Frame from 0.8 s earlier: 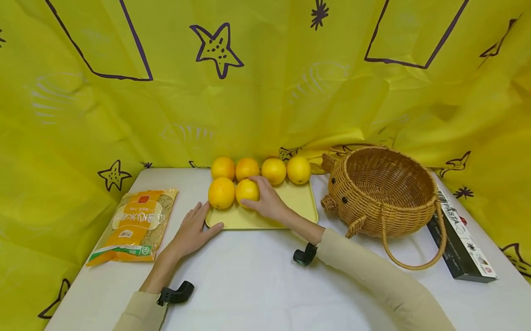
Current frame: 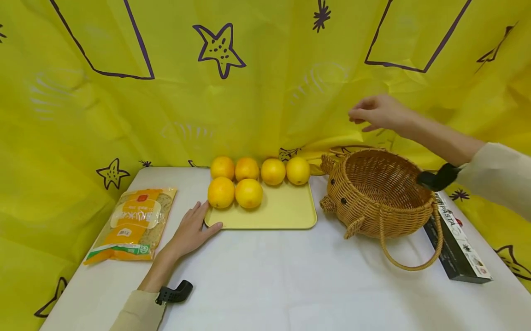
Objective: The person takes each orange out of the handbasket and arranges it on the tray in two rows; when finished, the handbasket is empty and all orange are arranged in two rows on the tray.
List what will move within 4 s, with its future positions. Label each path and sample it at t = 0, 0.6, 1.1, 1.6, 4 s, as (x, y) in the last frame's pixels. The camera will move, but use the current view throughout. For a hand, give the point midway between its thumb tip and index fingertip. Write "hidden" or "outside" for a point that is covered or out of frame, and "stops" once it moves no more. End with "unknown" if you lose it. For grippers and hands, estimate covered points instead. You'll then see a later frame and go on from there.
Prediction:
right hand: (351, 114) (383, 167) (389, 193) (382, 200) (368, 196)

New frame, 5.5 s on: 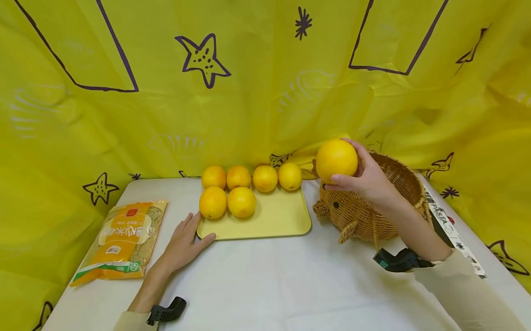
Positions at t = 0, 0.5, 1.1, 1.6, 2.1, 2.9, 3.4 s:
orange: (337, 161) (308, 178) (285, 192) (275, 195) (271, 200) stops
right hand: (338, 158) (309, 176) (286, 190) (278, 192) (275, 197) stops

